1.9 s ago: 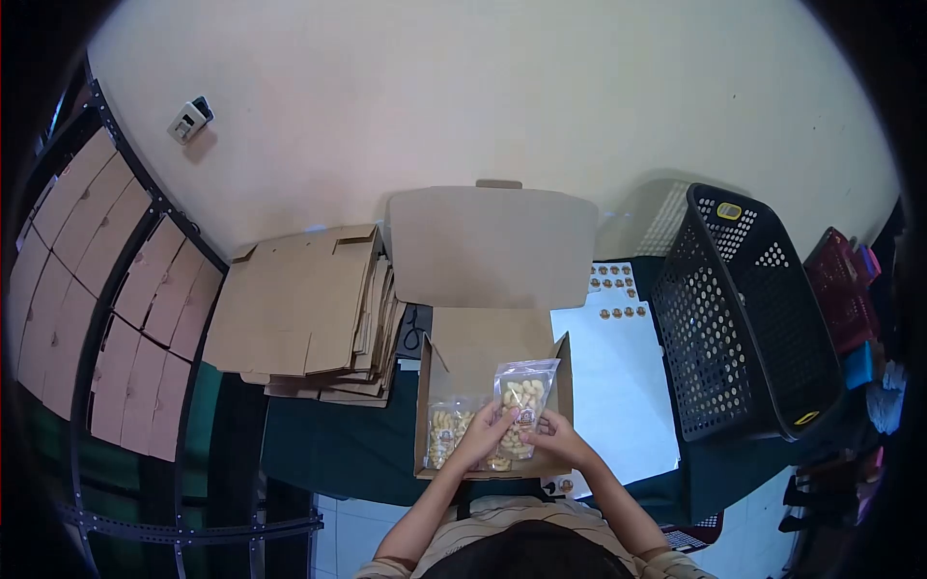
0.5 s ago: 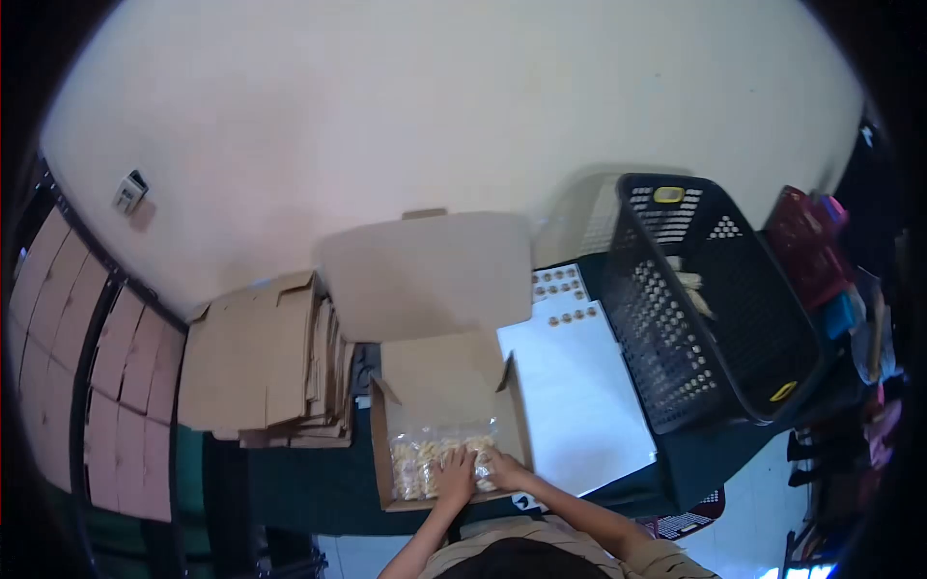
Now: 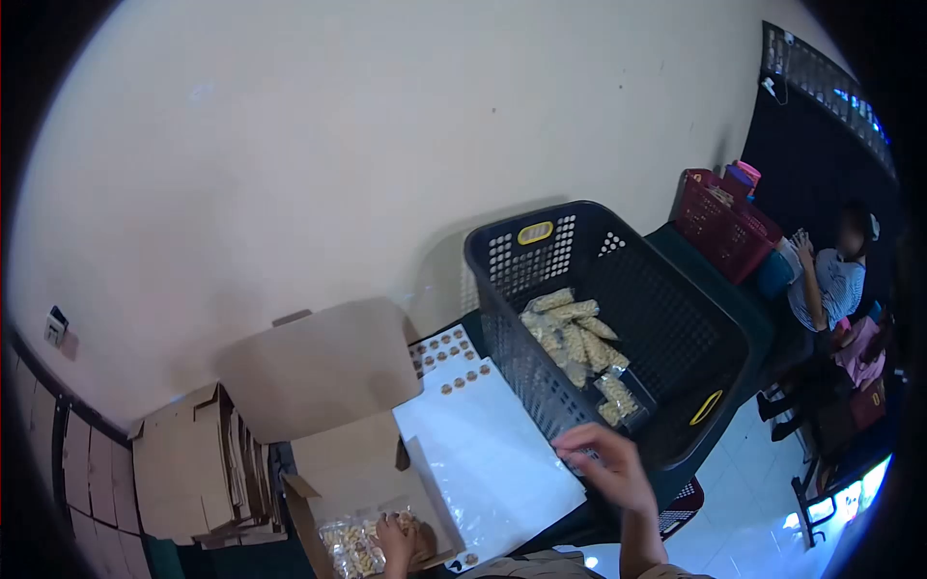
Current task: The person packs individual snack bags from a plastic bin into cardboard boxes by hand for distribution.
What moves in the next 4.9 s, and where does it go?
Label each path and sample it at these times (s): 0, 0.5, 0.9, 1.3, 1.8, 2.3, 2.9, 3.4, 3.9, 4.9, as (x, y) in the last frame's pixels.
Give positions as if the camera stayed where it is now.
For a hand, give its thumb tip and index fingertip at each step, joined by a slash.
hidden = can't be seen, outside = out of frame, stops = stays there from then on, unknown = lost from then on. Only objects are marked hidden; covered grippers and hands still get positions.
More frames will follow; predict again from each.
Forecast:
clear bag of cashews: (617, 394) (617, 394) (617, 394) (618, 383) (616, 330) (639, 406) (507, 483) (473, 509) (404, 502) (350, 460)
left hand: (413, 528)/(397, 517) (474, 484)/(470, 474) (473, 490)/(471, 483) (479, 506)/(470, 500) (477, 511)/(475, 504) (492, 483)/(489, 471) (476, 482)/(484, 478) (436, 483)/(444, 477) (364, 471)/(383, 474) (352, 476)/(353, 476)
right hand: (571, 458)/(567, 449) (674, 345)/(673, 346) (615, 385)/(606, 378) (620, 404)/(611, 401) (616, 325)/(618, 321) (665, 410)/(669, 410) (538, 467)/(539, 464) (488, 464)/(483, 472) (445, 488)/(426, 486) (438, 405)/(441, 401)

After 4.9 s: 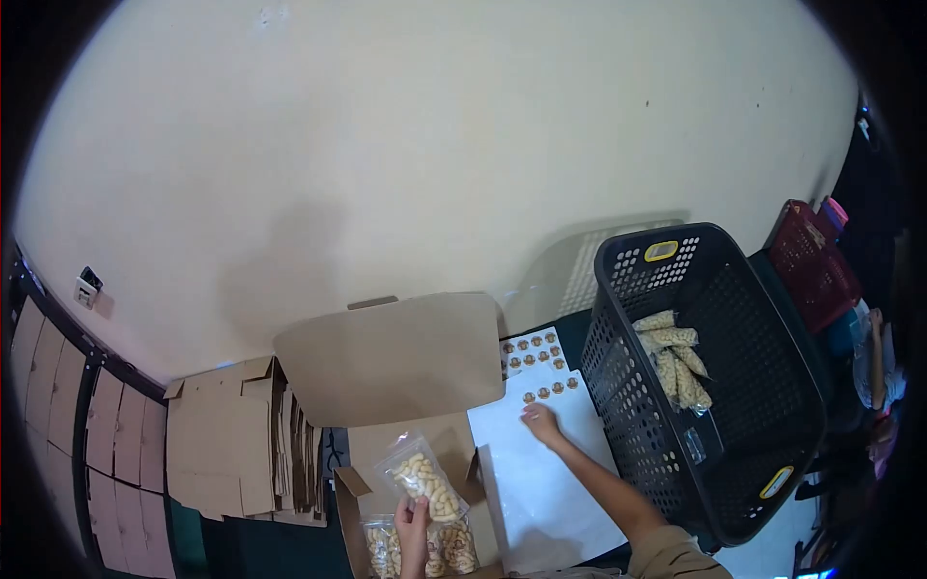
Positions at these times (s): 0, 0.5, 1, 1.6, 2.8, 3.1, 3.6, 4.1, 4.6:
clear bag of cashews: (423, 482) (436, 473) (441, 486) (467, 527) (418, 574) (422, 578) (408, 576) (401, 576) (400, 566)
round orange sticker: (529, 397) (529, 397) (524, 410) (469, 550) outside outside outside outside (400, 577)
left hand: (423, 499)/(423, 498) (434, 492)/(435, 493) (437, 503)/(435, 501) (461, 546)/(459, 527) outside/(417, 563) outside/(419, 570) outside/(405, 576) outside/(400, 570) (389, 572)/(395, 568)
right hand: (519, 417)/(523, 413) (529, 406)/(534, 397) (528, 407)/(527, 409) (485, 549)/(488, 534) outside/(459, 558) outside/(429, 576) outside/(423, 578) outside/(411, 575) outside/(407, 561)

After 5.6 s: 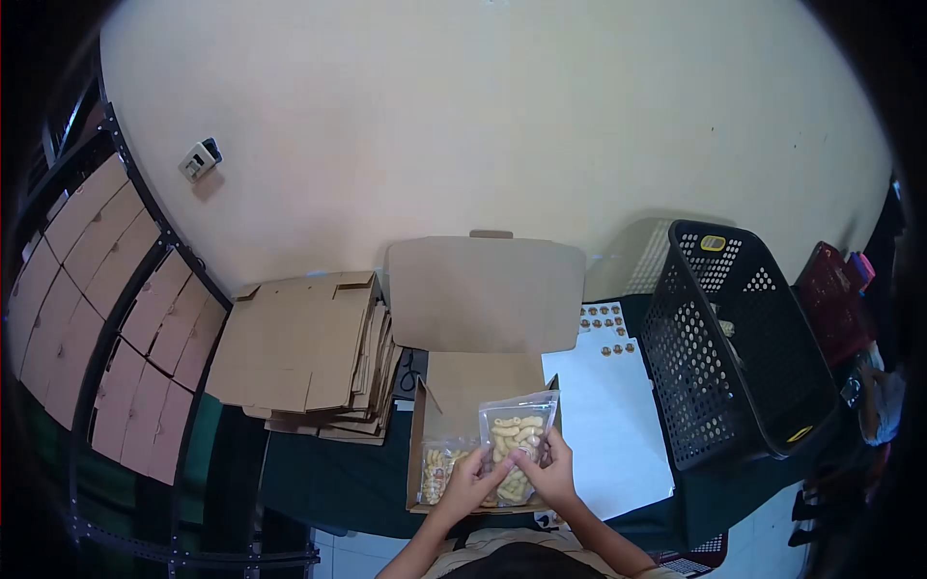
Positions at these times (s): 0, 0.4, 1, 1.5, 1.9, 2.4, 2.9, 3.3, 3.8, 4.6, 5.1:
clear bag of cashews: (517, 446) (518, 447) (504, 455) (486, 452) (489, 440) (497, 458) (492, 466) (477, 452) (495, 425) (532, 467) (530, 468)
round orange sticker: (516, 456) (519, 456) (497, 460) (476, 463) hidden hidden hidden hidden hidden hidden hidden
left hand: (510, 460)/(507, 454) (511, 464)/(510, 449) (494, 440)/(494, 434) (462, 430)/(460, 428) (470, 423)/(459, 410) (492, 450)/(491, 447) (479, 437)/(478, 441) (446, 422)/(456, 430) (501, 454)/(475, 425) (538, 476)/(524, 476) (522, 478)/(520, 466)
right hand: (515, 451)/(522, 433) (519, 451)/(521, 432) (517, 444)/(525, 420) (518, 448)/(519, 442) (518, 442)/(518, 438) (512, 444)/(524, 416) (494, 452)/(506, 442) (496, 447)/(503, 445) (514, 430)/(516, 427) (530, 493)/(547, 464) (520, 493)/(523, 484)

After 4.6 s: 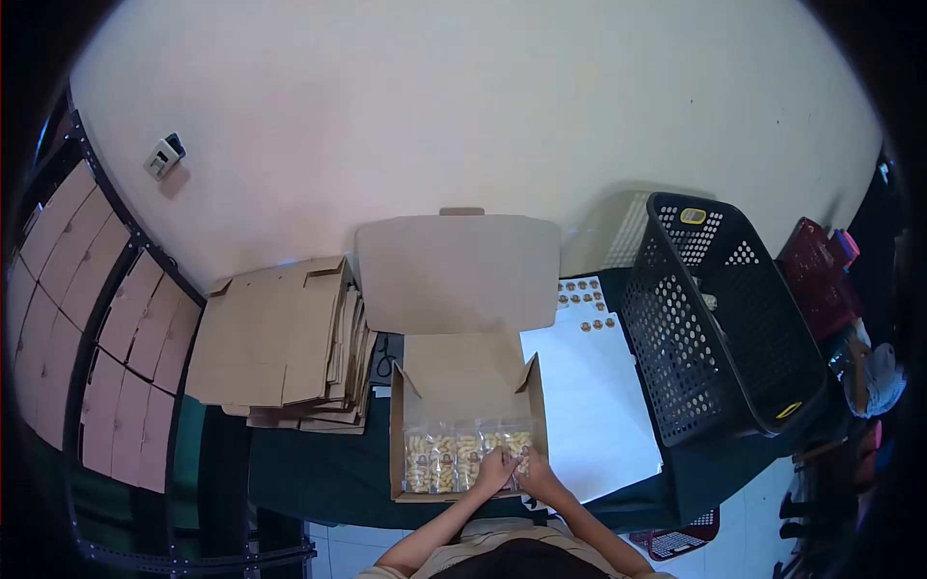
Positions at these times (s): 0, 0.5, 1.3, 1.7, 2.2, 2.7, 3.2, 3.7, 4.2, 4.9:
clear bag of cashews: hidden hidden (703, 373) (703, 373) (684, 382) (793, 279) (692, 344) (506, 394) (464, 416) (494, 391)
left hand: (522, 458)/(508, 459) (506, 460)/(503, 448) (538, 412)/(540, 405) (593, 413)/(594, 409) (585, 423)/(585, 420) (653, 390)/(645, 362) (659, 380)/(654, 361) (499, 415)/(501, 426) (467, 432)/(454, 432) (496, 405)/(479, 403)
right hand: (515, 476)/(530, 446) (506, 475)/(508, 466) (790, 350)/(783, 326) (705, 384)/(708, 375) (683, 409)/(687, 404) (785, 311)/(777, 302) (721, 374)/(700, 349) (575, 348)/(579, 346) (585, 328)/(587, 329) (588, 329)/(586, 331)

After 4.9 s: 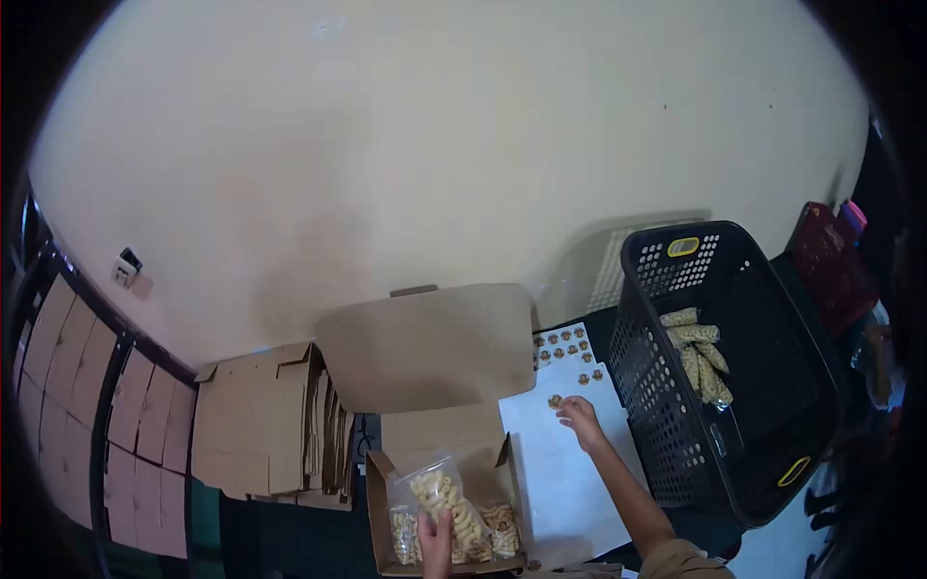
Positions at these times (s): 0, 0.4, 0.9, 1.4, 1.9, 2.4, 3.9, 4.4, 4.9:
clear bag of cashews: (442, 501) (451, 519) (425, 544) (426, 542) (423, 552) (420, 553) (423, 558) stops
round orange sticker: (555, 401) (472, 534) (431, 552) stops
left hand: (448, 511)/(436, 503) (455, 521)/(454, 500) (422, 543)/(424, 515) (438, 546)/(432, 514) (433, 550)/(426, 519) (426, 548)/(428, 522) (438, 561)/(437, 533) (430, 555)/(428, 533) (425, 554)/(429, 532)
right hand: (562, 403)/(561, 405) (488, 534)/(492, 525) (446, 555)/(454, 544) (449, 553)/(460, 540) (449, 553)/(462, 544) (447, 554)/(448, 527) (444, 546)/(446, 529) (442, 548)/(446, 533) (436, 565)/(443, 532)

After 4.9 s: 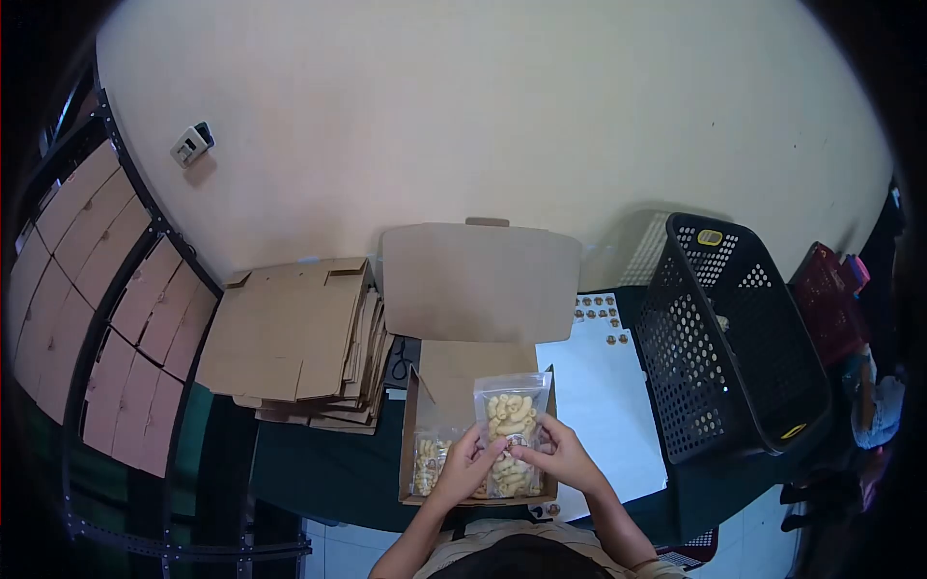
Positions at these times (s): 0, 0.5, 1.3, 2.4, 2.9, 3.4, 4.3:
clear bag of cashews: (511, 433) (509, 432) (508, 429) (488, 444) (477, 444) (499, 426) (490, 449)
round orange sticker: (513, 443) (510, 441) (510, 438) (485, 459) (467, 460) hidden hidden
left hand: (503, 442)/(504, 422) (502, 447)/(499, 426) (501, 441)/(498, 422) (475, 429)/(476, 423) (454, 423)/(455, 418) (508, 448)/(505, 430) (475, 434)/(478, 432)
right hand: (515, 452)/(518, 423) (512, 446)/(516, 420) (514, 446)/(520, 416) (505, 432)/(512, 427) (508, 434)/(513, 427) (511, 432)/(517, 428) (497, 447)/(507, 441)

